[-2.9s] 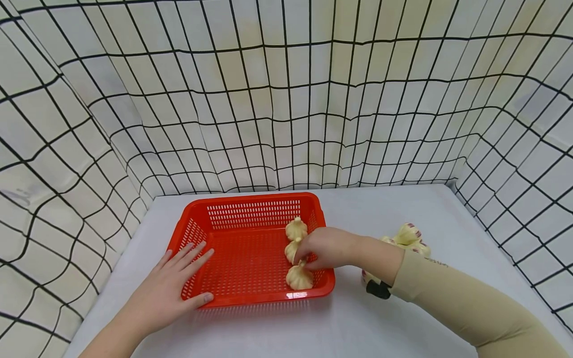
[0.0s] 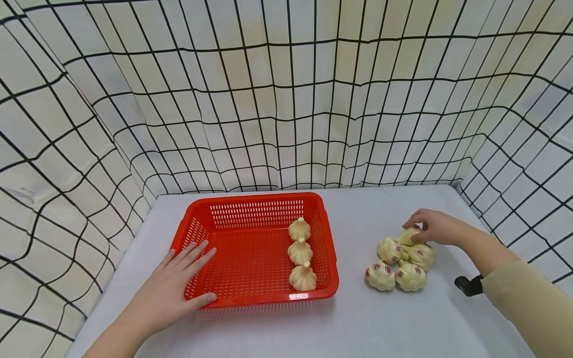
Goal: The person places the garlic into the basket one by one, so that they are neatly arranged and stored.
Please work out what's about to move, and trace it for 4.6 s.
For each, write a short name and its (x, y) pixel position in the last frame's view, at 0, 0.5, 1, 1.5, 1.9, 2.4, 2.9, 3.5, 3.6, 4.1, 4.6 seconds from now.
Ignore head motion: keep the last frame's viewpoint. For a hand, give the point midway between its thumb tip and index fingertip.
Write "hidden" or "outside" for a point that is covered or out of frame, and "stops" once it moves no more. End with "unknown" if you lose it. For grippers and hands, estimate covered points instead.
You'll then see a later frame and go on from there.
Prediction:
garlic bulb: (410, 237) (410, 232) (415, 231) (415, 232) (415, 232) (415, 232) (415, 232) (413, 229) (412, 227) (394, 205) (355, 197)
right hand: (393, 234) (396, 228) (403, 227) (406, 230) (408, 227) (404, 224) (397, 224) (396, 219) (395, 216) (380, 195) (345, 186)

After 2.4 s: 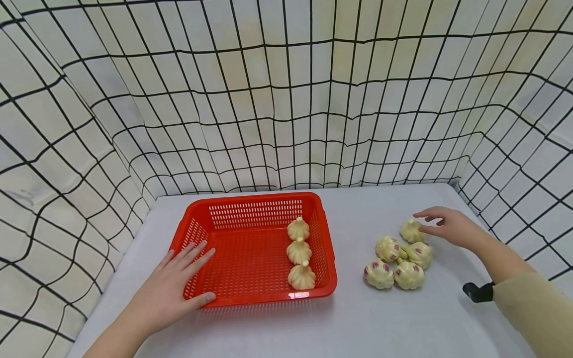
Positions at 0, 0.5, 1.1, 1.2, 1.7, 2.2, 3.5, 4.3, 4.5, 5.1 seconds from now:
garlic bulb: (413, 231) (413, 231) (411, 228) (410, 225) (392, 204) (353, 197) (276, 216) (276, 224) (276, 226) (275, 231)
right hand: (402, 223) (395, 223) (394, 218) (393, 215) (377, 194) (343, 185) (266, 204) (262, 213) (263, 216) (265, 218)

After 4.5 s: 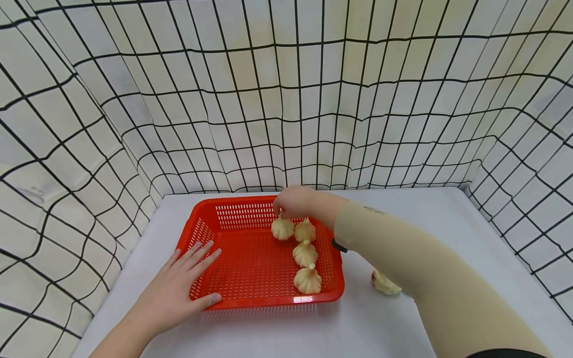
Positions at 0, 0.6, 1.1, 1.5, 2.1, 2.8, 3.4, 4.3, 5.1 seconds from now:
garlic bulb: (396, 254) (396, 254) (396, 254) (396, 254) (396, 254) (396, 254) (396, 254) (386, 249) (378, 247)
right hand: (269, 217) (272, 219) (273, 213) (282, 202) (321, 209) (376, 235) (384, 248) (367, 248) (358, 248)

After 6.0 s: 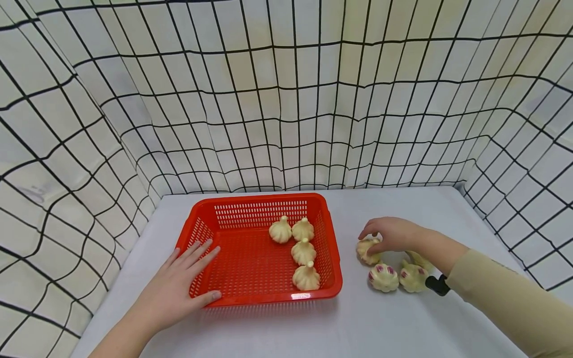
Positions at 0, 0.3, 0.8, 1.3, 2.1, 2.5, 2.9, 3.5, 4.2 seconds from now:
garlic bulb: (369, 251) (369, 252) (369, 250) (368, 246) (358, 221) (340, 215) (317, 215) (285, 230) (279, 246)
right hand: (351, 249) (355, 246) (361, 242) (359, 235) (349, 209) (331, 204) (306, 203) (270, 218) (262, 236)

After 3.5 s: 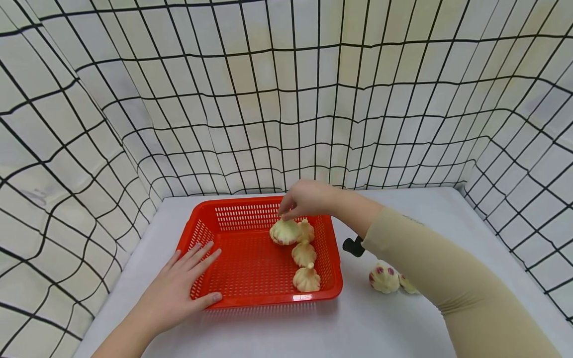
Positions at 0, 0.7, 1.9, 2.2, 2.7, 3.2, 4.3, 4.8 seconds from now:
garlic bulb: (286, 232) (279, 248) (280, 254) stops
right hand: (271, 219) (262, 238) (267, 240) (266, 236) (280, 226) (324, 225) (404, 245) (406, 252)

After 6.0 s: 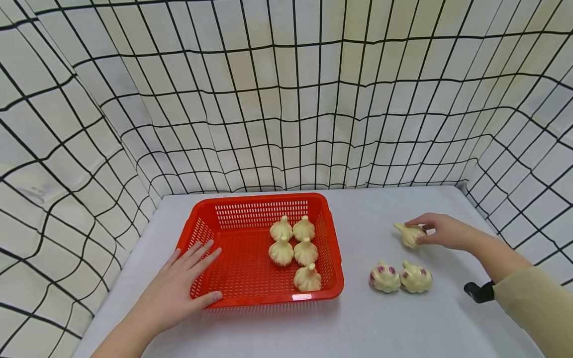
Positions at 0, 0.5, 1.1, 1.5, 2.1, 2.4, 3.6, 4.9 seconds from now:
garlic bulb: (412, 236) (413, 236) (414, 240) (413, 242) (413, 242) (414, 241) (399, 224) (334, 212)
right hand: (396, 233) (400, 235) (401, 234) (399, 233) (396, 232) (398, 232) (388, 210) (326, 200)

